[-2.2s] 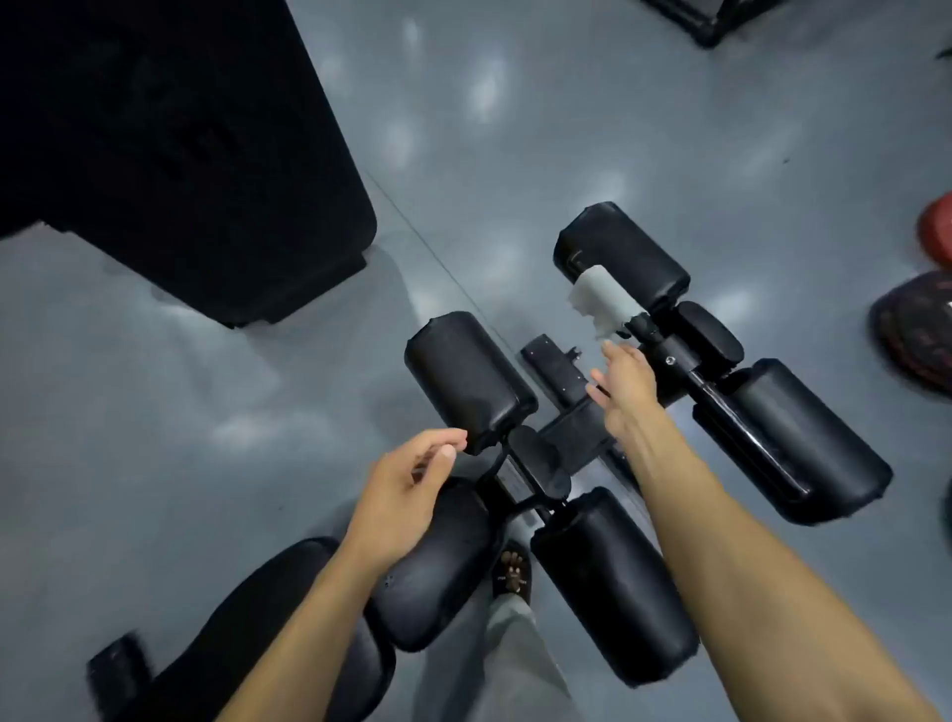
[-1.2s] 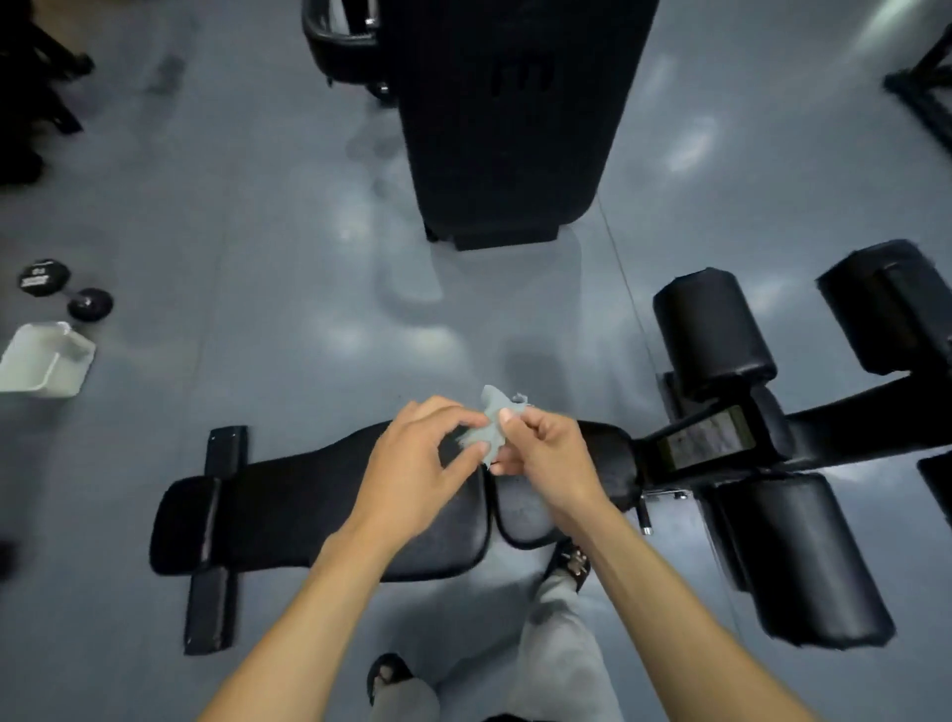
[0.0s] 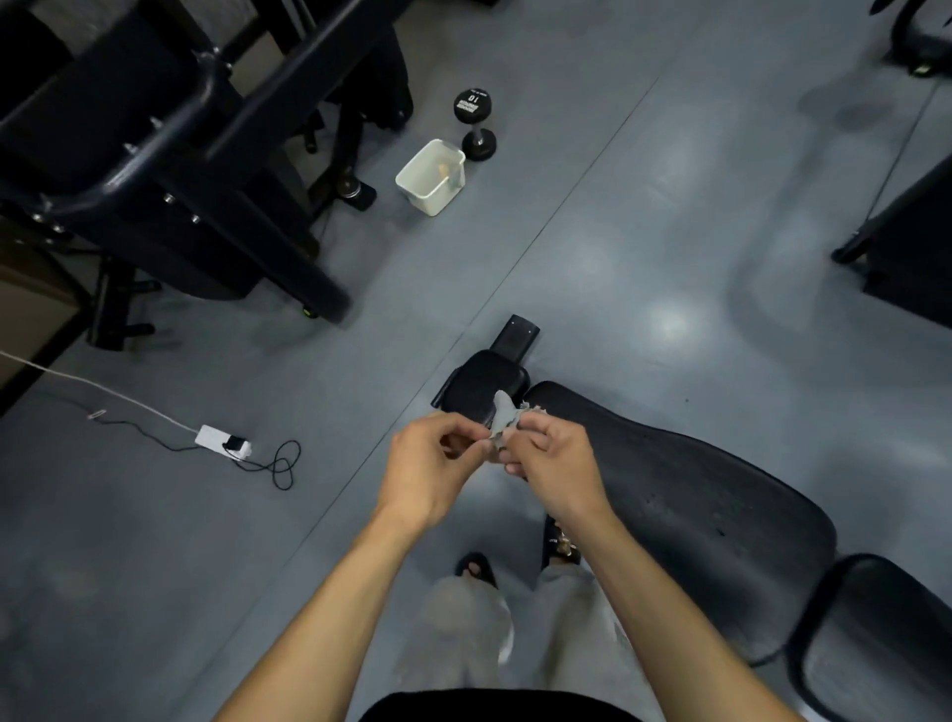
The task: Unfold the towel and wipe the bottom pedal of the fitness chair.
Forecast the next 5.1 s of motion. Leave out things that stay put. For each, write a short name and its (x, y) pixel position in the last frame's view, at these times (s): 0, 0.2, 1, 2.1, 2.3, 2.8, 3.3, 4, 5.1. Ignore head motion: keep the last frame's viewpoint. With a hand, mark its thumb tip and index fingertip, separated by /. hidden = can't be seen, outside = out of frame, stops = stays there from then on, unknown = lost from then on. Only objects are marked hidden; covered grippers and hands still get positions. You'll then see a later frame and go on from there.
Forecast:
small grey towel: (504, 418) (475, 394) (296, 366) (409, 367) (418, 370) (421, 378) (420, 372) (410, 366) (385, 363)
left hand: (488, 445)/(487, 444) (460, 414)/(461, 413) (302, 349)/(305, 348) (409, 360)/(416, 346) (414, 356)/(421, 342) (420, 363)/(426, 352) (413, 371)/(418, 350) (397, 344)/(400, 348) (389, 353)/(387, 351)
right hand: (511, 436)/(506, 447) (485, 408)/(478, 415) (317, 365)/(309, 351) (411, 363)/(414, 364) (418, 355)/(423, 360) (424, 363)/(429, 360) (423, 356)/(423, 358) (430, 352)/(427, 359) (398, 386)/(405, 376)

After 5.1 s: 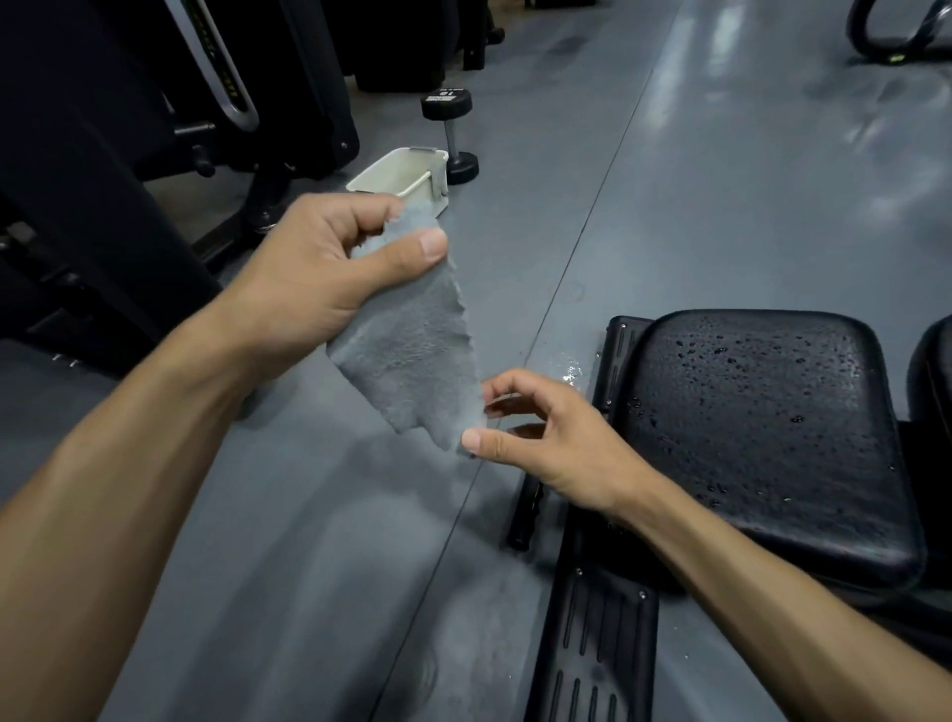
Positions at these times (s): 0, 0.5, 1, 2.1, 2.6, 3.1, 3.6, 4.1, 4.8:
small grey towel: (414, 339) (406, 351) (416, 357) (412, 420) (457, 497) (481, 581) (482, 589) (486, 595) (496, 604)
left hand: (443, 240)/(420, 273) (406, 242)/(399, 271) (414, 245)/(398, 279) (365, 327)/(342, 366) (401, 433)/(361, 470) (476, 521)/(443, 535) (500, 540)/(478, 559) (507, 557)/(495, 555) (470, 540)/(510, 571)
right hand: (464, 442)/(477, 409) (481, 426)/(488, 407) (495, 411)/(485, 395) (489, 404)/(458, 427) (529, 472)/(516, 512) (492, 530)/(489, 576) (502, 548)/(468, 572) (513, 497)/(453, 563) (501, 538)/(500, 596)

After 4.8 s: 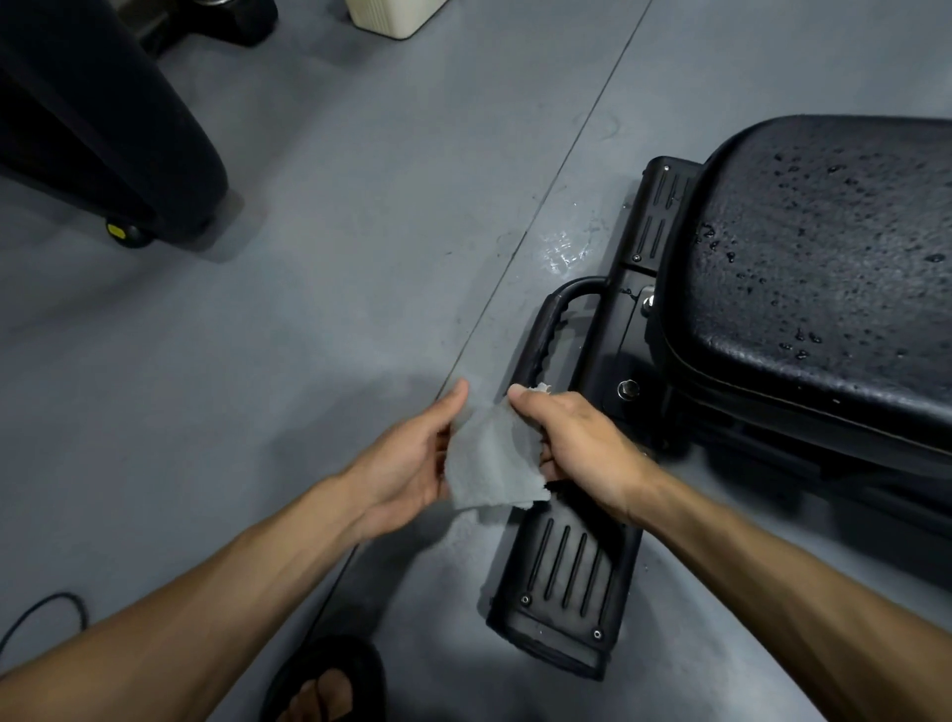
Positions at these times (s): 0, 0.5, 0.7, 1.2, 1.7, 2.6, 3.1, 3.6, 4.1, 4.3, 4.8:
small grey towel: (495, 454) (498, 432) (491, 422) (502, 447) (498, 453) (580, 527) (642, 476) (605, 435) (560, 416) (552, 398) (630, 224)
left hand: (470, 388)/(510, 424) (461, 365)/(446, 419) (478, 346)/(444, 391) (513, 372)/(511, 406) (484, 385)/(518, 413) (562, 489)/(540, 494) (614, 485)/(608, 485) (538, 436)/(550, 427) (564, 367)/(565, 372) (564, 369)/(558, 381) (633, 231)/(633, 222)
right hand: (507, 387)/(502, 445) (534, 376)/(509, 416) (525, 394)/(509, 428) (506, 425)/(511, 440) (523, 407)/(497, 420) (632, 525)/(620, 546) (656, 472)/(660, 467) (619, 414)/(626, 432) (566, 404)/(580, 400) (571, 386)/(583, 379) (590, 397)/(590, 400)

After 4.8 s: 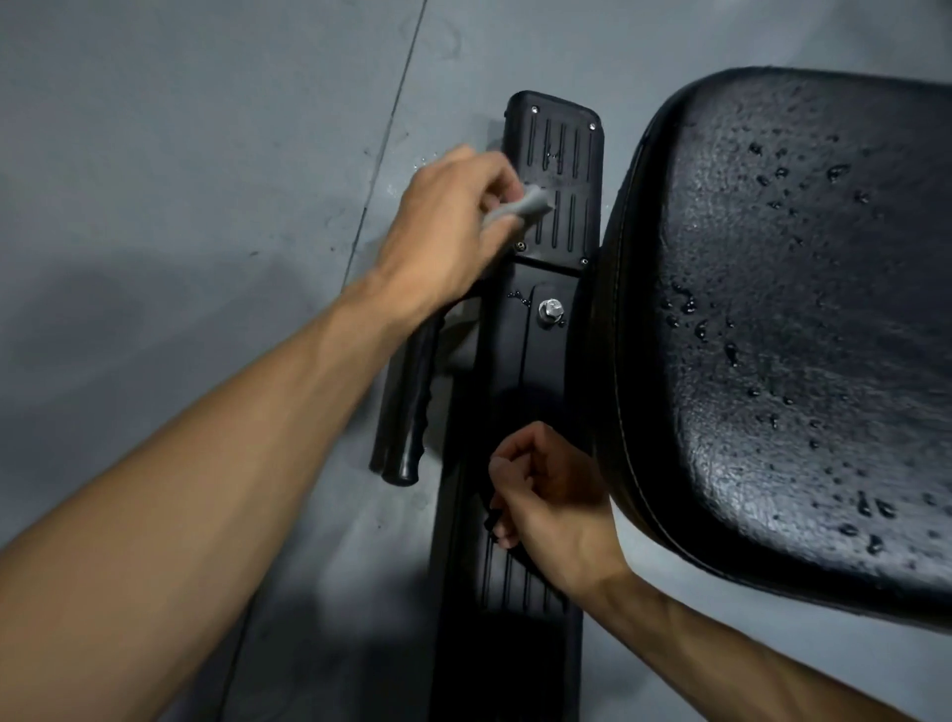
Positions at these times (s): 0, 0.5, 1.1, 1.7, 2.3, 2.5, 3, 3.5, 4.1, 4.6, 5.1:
small grey towel: (513, 210) (546, 268) (524, 312) (518, 345) (542, 246) (522, 273) (462, 230) (572, 58) (584, 114) (589, 109) (606, 118)
left hand: (518, 220)/(517, 207) (544, 264)/(537, 268) (515, 323)/(511, 328) (510, 365)/(516, 358) (534, 255)/(527, 259) (519, 278)/(516, 276) (464, 218)/(467, 192) (562, 67)/(575, 55) (561, 114)/(575, 115) (571, 106)/(582, 114) (592, 111)/(599, 124)
right hand: (499, 461)/(500, 467) (502, 462)/(498, 468) (498, 461)/(488, 465) (508, 444)/(496, 415) (491, 449)/(487, 409) (444, 481)/(430, 424) outside outside/(719, 22) outside/(698, 2) outside/(701, 26) outside/(711, 17)

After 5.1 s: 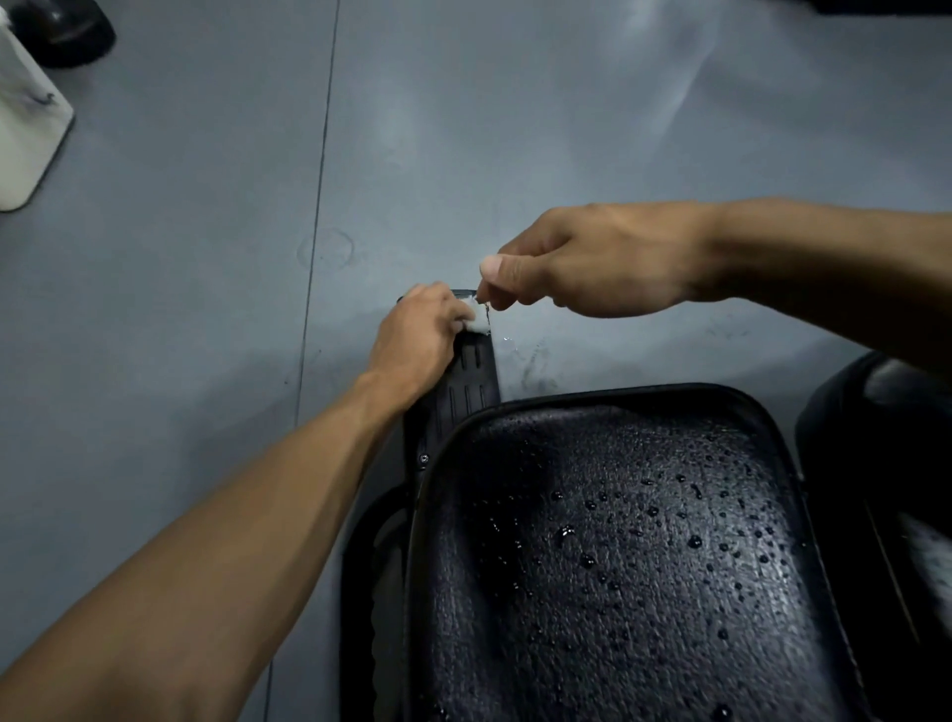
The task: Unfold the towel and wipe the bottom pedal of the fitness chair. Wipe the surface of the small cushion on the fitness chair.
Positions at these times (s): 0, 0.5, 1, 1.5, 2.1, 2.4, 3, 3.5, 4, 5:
small grey towel: (473, 317) (474, 326) (521, 385) (445, 317) (450, 360) (436, 312) (496, 366) (370, 346) (464, 644) hidden
left hand: (457, 319)/(470, 320) (453, 326)/(468, 326) (517, 379)/(514, 391) (424, 329)/(434, 325) (434, 371)/(439, 362) (427, 323)/(429, 316) (484, 368)/(489, 369) (354, 312)/(363, 309) (326, 625)/(443, 490) unknown
right hand: (481, 258)/(487, 304) (487, 253)/(494, 303) (470, 263)/(485, 313) (486, 285)/(498, 332) (480, 276)/(497, 327) (499, 273)/(505, 318) (530, 253)/(529, 298) (462, 184)/(460, 224) (469, 525)/(490, 507) unknown

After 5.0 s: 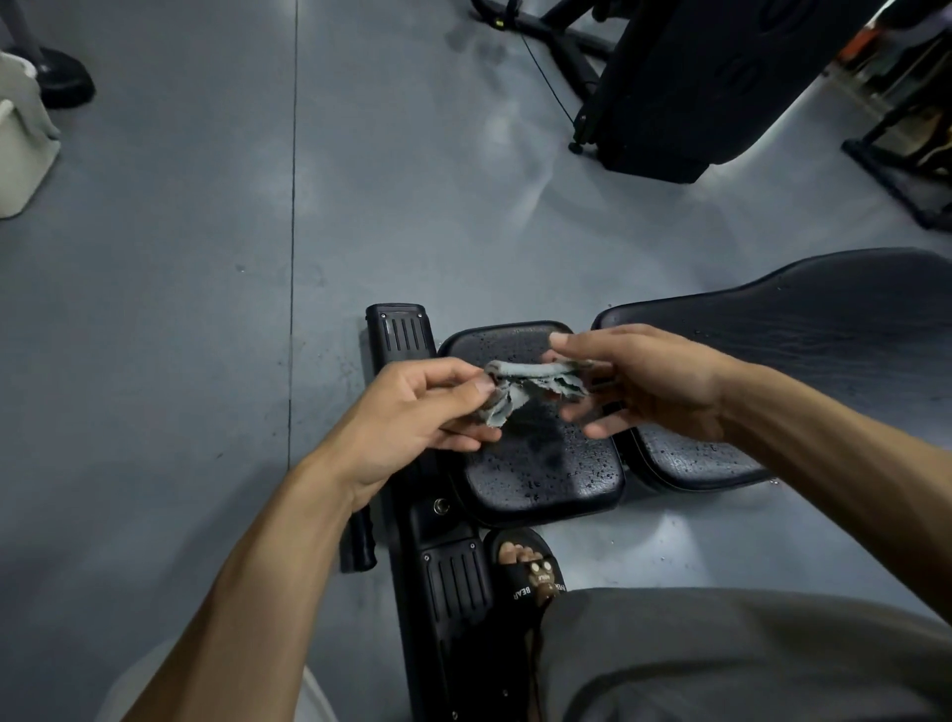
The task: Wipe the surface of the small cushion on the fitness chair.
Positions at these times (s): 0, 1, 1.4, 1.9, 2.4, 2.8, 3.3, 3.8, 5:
small grey towel: (530, 384) (514, 390) (527, 385) (566, 384) (557, 389) (599, 293) (564, 316) (557, 318) (469, 331)
left hand: (492, 390)/(500, 396) (481, 377)/(484, 389) (492, 378)/(492, 394) (520, 385)/(530, 397) (569, 418)/(568, 380) (504, 355)/(512, 340) (451, 345)/(464, 337) (437, 360)/(453, 350) (423, 381)/(441, 359)
right hand: (549, 345)/(539, 372) (541, 369)/(533, 366) (551, 385)/(549, 365) (592, 363)/(596, 361) (564, 365)/(534, 405) (597, 294)/(599, 294) (555, 302)/(571, 315) (534, 301)/(550, 308) (457, 312)/(470, 303)

